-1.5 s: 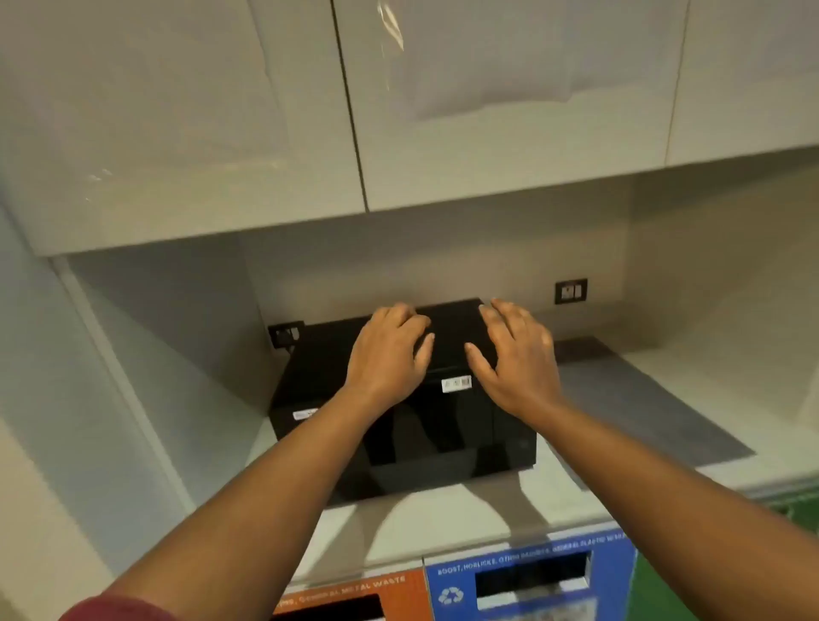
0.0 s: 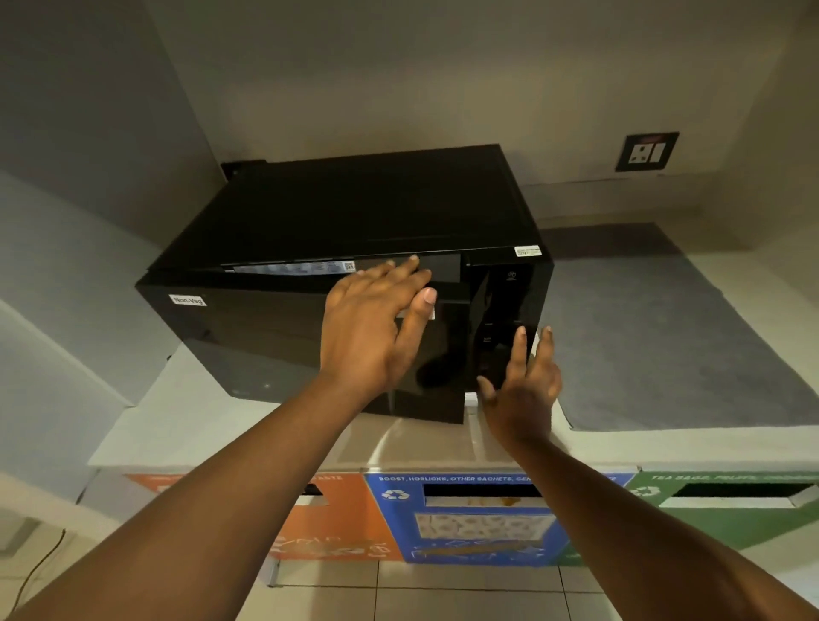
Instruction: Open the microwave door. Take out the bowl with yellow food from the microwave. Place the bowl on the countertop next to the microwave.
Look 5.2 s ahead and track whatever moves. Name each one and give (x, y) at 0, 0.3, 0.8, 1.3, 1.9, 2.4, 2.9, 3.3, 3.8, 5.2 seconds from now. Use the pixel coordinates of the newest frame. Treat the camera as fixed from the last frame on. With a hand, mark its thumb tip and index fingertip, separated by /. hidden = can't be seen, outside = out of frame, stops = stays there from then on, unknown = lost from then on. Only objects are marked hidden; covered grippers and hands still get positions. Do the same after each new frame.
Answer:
black microwave door: (320, 348) (296, 399) (241, 481) (85, 512) (84, 509) (74, 517) (160, 382) stops
glass bowl with yellow food: hidden (344, 291) (344, 291) (344, 291) (344, 291) (344, 291) (344, 291) (344, 291) (348, 295) (607, 396)
left hand: (425, 292)/(425, 278) (387, 343)/(378, 392) (216, 416)/(186, 337) (126, 434)/(82, 352) (120, 423)/(80, 350) (119, 407)/(90, 339) (281, 361)/(259, 336) (298, 308)/(303, 298) (319, 289)/(336, 285) (568, 391)/(579, 367)
right hand: (481, 375)/(523, 325) (476, 323)/(490, 254) (398, 317)/(410, 247) (391, 324)/(404, 247) (390, 322)/(403, 245) (377, 348)/(401, 279) (359, 320)/(380, 295) (373, 289)/(369, 296) (367, 280)/(360, 282) (661, 395)/(634, 383)

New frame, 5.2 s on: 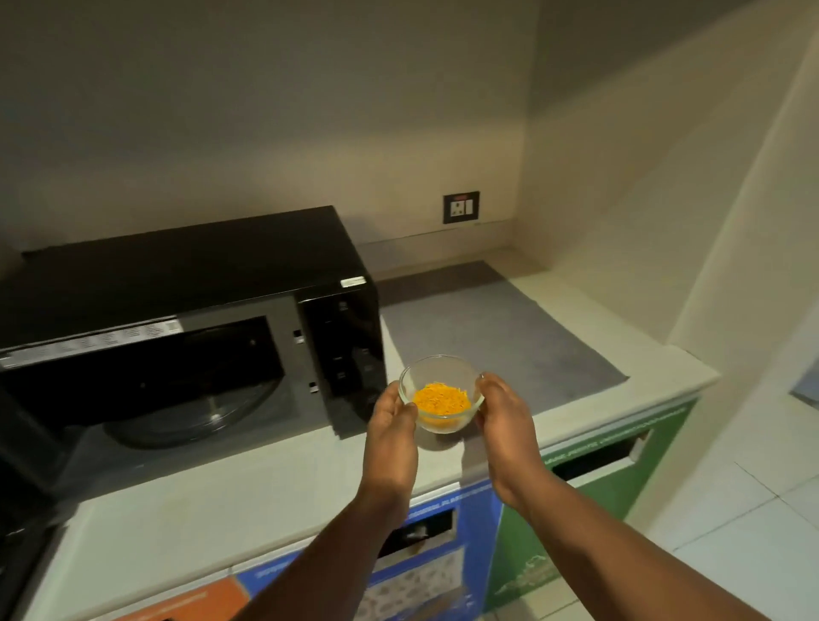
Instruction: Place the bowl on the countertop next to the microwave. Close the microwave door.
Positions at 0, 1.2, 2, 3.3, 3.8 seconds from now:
black microwave door: (20, 551) hidden outside (124, 418) (126, 418)
glass bowl with yellow food: (442, 396) (506, 335) (425, 338) stops
left hand: (415, 404)/(421, 379) (473, 353)/(464, 322) outside (222, 336)/(214, 283) (218, 334)/(220, 288)
right hand: (486, 384)/(468, 382) (522, 335)/(527, 316) (280, 327)/(294, 299) (274, 326)/(284, 287) (281, 326)/(287, 292)

